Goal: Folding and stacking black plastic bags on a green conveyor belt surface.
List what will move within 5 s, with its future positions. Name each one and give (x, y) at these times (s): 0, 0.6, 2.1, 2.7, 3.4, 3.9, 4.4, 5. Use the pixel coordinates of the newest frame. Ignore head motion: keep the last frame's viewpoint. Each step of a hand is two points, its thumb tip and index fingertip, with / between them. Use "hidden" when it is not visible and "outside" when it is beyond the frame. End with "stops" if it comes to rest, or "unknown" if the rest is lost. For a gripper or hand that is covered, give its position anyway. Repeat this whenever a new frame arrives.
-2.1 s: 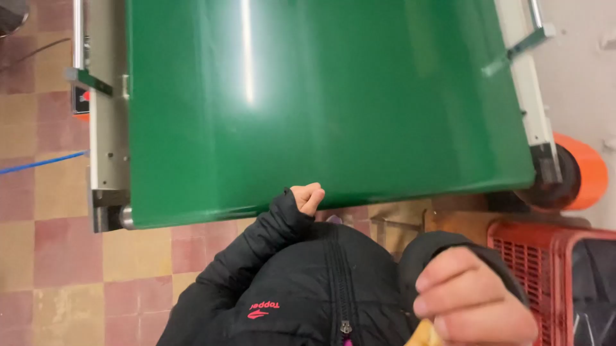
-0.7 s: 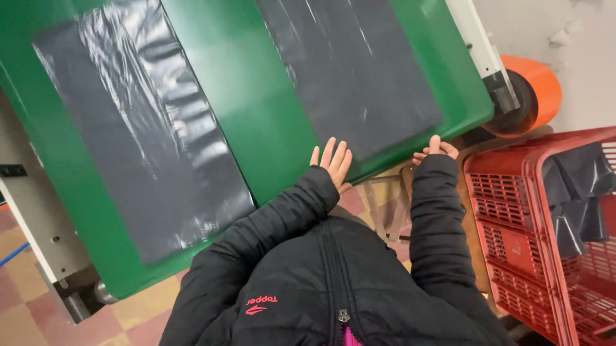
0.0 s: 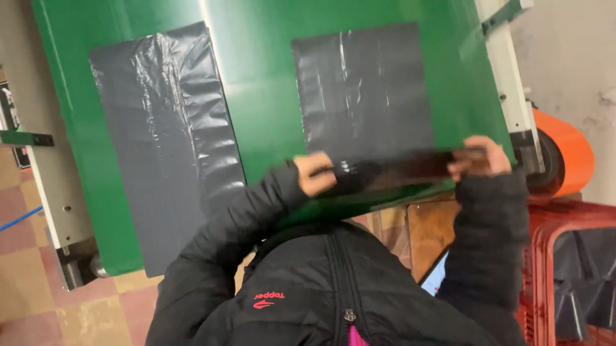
black plastic bag: (368, 115) (354, 91) (352, 150) (354, 162) (337, 187) (334, 178) (350, 154) (390, 137)
black plastic bag: (168, 144) (168, 144) (168, 144) (168, 144) (168, 144) (168, 144) (168, 144) (229, 155)
left hand: (331, 178)/(335, 169) (295, 54)/(287, 42) (349, 165)/(345, 135) (328, 203)/(327, 198) (308, 180)/(315, 193) (310, 162)/(322, 186) (322, 151)/(313, 149) (197, 258)/(193, 241)
right hand: (484, 153)/(472, 147) (404, 25)/(412, 24) (325, 149)/(334, 123) (333, 216)/(329, 198) (338, 246)/(326, 218) (330, 224)/(322, 212) (368, 182)/(375, 173) (261, 250)/(237, 239)

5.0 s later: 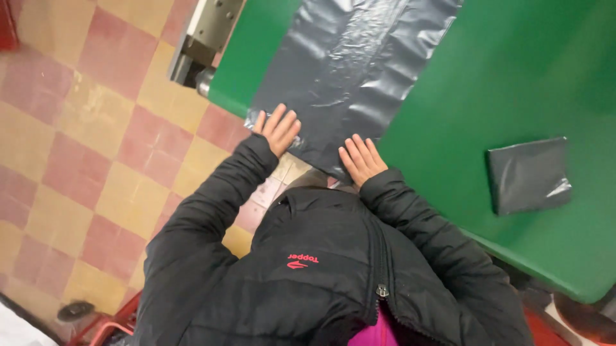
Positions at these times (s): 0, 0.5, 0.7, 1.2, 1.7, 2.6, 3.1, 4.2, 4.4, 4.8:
black plastic bag: (348, 72) (388, 53) (393, 48) (387, 51) (380, 42) (384, 71) (410, 84) (490, 85) (580, 156) outside
left hand: (287, 141)/(299, 124) (325, 76)/(326, 68) outside outside (310, 2)/(346, 23) (341, 105)/(340, 102) (391, 69)/(379, 56) (478, 69)/(471, 57) (564, 138)/(587, 136) (614, 248)/outside
right hand: (351, 171)/(342, 148) (425, 130)/(430, 128) (451, 47)/(458, 45) (432, 27)/(452, 7) (419, 76)/(416, 68) (355, 120)/(346, 97) (404, 110)/(403, 104) (505, 95)/(563, 84) (588, 157)/outside outside

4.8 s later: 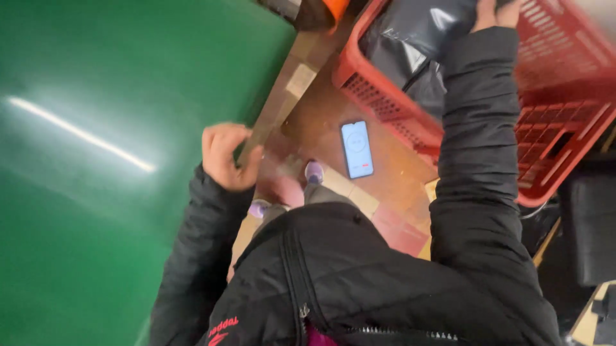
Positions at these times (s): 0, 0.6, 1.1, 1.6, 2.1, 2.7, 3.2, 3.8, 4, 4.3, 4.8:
black plastic bag: (438, 21) outside hidden hidden hidden hidden hidden hidden hidden hidden hidden
black plastic bag: hidden (4, 77) (4, 77) (111, 172) (144, 152) (111, 152) (121, 187) (139, 198) (150, 194) (158, 189) (134, 198)
left hand: (257, 145)/(247, 133) (219, 195)/(207, 189) (207, 214)/(193, 200) (185, 246)/(186, 235) (66, 167)/(61, 165) (97, 165)/(82, 155) (85, 211)/(114, 182) (168, 228)/(163, 223) (186, 229)/(190, 225) (151, 193)/(160, 194) (133, 283)/(103, 273)
right hand: (483, 10)/outside outside (261, 110)/(266, 84) (258, 111)/(253, 98) (144, 73)/(150, 68) (118, 89)/(107, 71) (174, 167)/(163, 170) (186, 205)/(172, 199) (199, 221)/(178, 219) (195, 188)/(187, 181) (184, 239)/(168, 225)

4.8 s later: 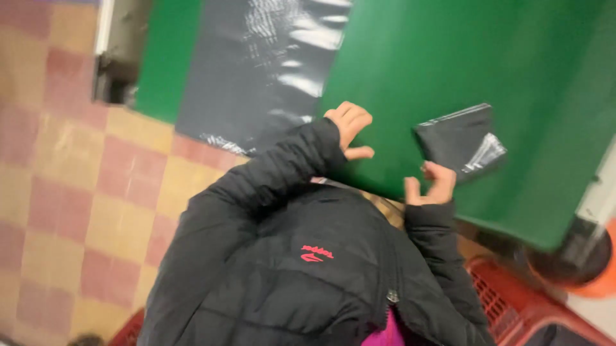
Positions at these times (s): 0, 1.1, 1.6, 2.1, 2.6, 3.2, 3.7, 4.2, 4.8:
black plastic bag: (265, 62) (306, 34) (306, 39) (306, 42) (305, 59) (310, 101) (328, 96) (464, 111) (475, 89)
left hand: (367, 155)/(367, 120) outside outside (263, 12)/(294, 25) (263, 80)/(255, 47) (294, 110)/(296, 115) (309, 83)/(298, 70) (430, 92)/(426, 83) (453, 76)/(449, 55)
right hand: (406, 179)/(421, 162) (381, 37)/(387, 37) (353, 11)/outside (352, 40)/(349, 29) (340, 100)/(335, 93) (306, 145)/(299, 134) (331, 120)/(332, 108) (465, 127)/(496, 126) (477, 98)/(510, 91)

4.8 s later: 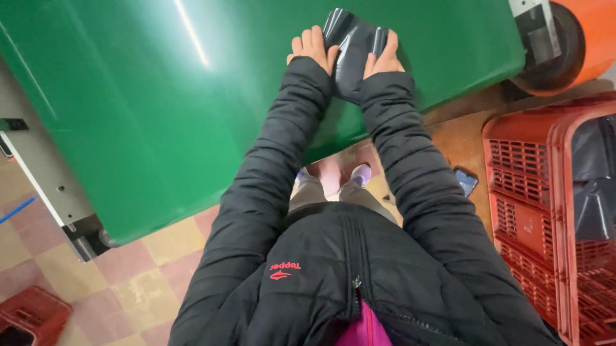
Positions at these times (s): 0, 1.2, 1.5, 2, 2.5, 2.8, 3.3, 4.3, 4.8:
black plastic bag: (354, 53) outside outside outside hidden hidden hidden hidden hidden
black plastic bag: hidden hidden hidden hidden (411, 44) (411, 44) (364, 103) (351, 130) (358, 122)
left hand: (337, 45)/(319, 29) (450, 148)/(464, 130) (437, 139)/(447, 123) (399, 159)/(402, 143) (385, 161)/(386, 135) (384, 159)/(395, 127) (381, 154)/(383, 149) (306, 73)/(293, 62) (337, 97)/(335, 89)
right hand: (373, 51)/(399, 26) outside outside (595, 142)/(608, 127) (546, 122)/(559, 106) (484, 77)/(518, 69) (499, 102)/(501, 100) (416, 61)/(436, 42) (408, 63)/(418, 45)

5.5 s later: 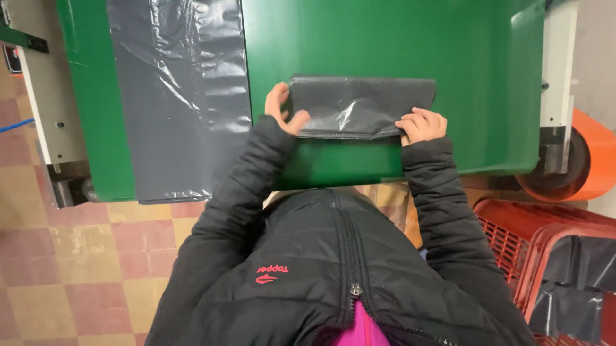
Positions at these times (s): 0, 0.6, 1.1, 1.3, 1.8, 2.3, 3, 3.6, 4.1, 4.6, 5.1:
black plastic bag: (361, 108) (368, 110) (356, 98) (335, 81) stops
black plastic bag: (183, 91) (183, 91) (183, 91) (183, 91) (165, 66) (194, 62) (218, 60) (208, 60) (203, 77) (201, 75) (227, 95)
left hand: (301, 111)/(289, 87) (342, 137)/(341, 136) (331, 87)/(319, 89) (292, 114)/(281, 98) (190, 176)/(174, 143) (153, 104)/(150, 96) (153, 0)/outside (171, 26)/(200, 36) (165, 93)/(145, 65) (186, 125)/(186, 118) (204, 103)/(207, 103)
right hand: (405, 131)/(400, 125) (351, 156)/(339, 148) (381, 122)/(379, 117) (375, 123)/(380, 116) (249, 154)/(227, 143) (295, 103)/(295, 97) (248, 5)/outside (223, 26)/(219, 17) (252, 103)/(242, 96) (210, 132)/(195, 101) (256, 110)/(258, 107)

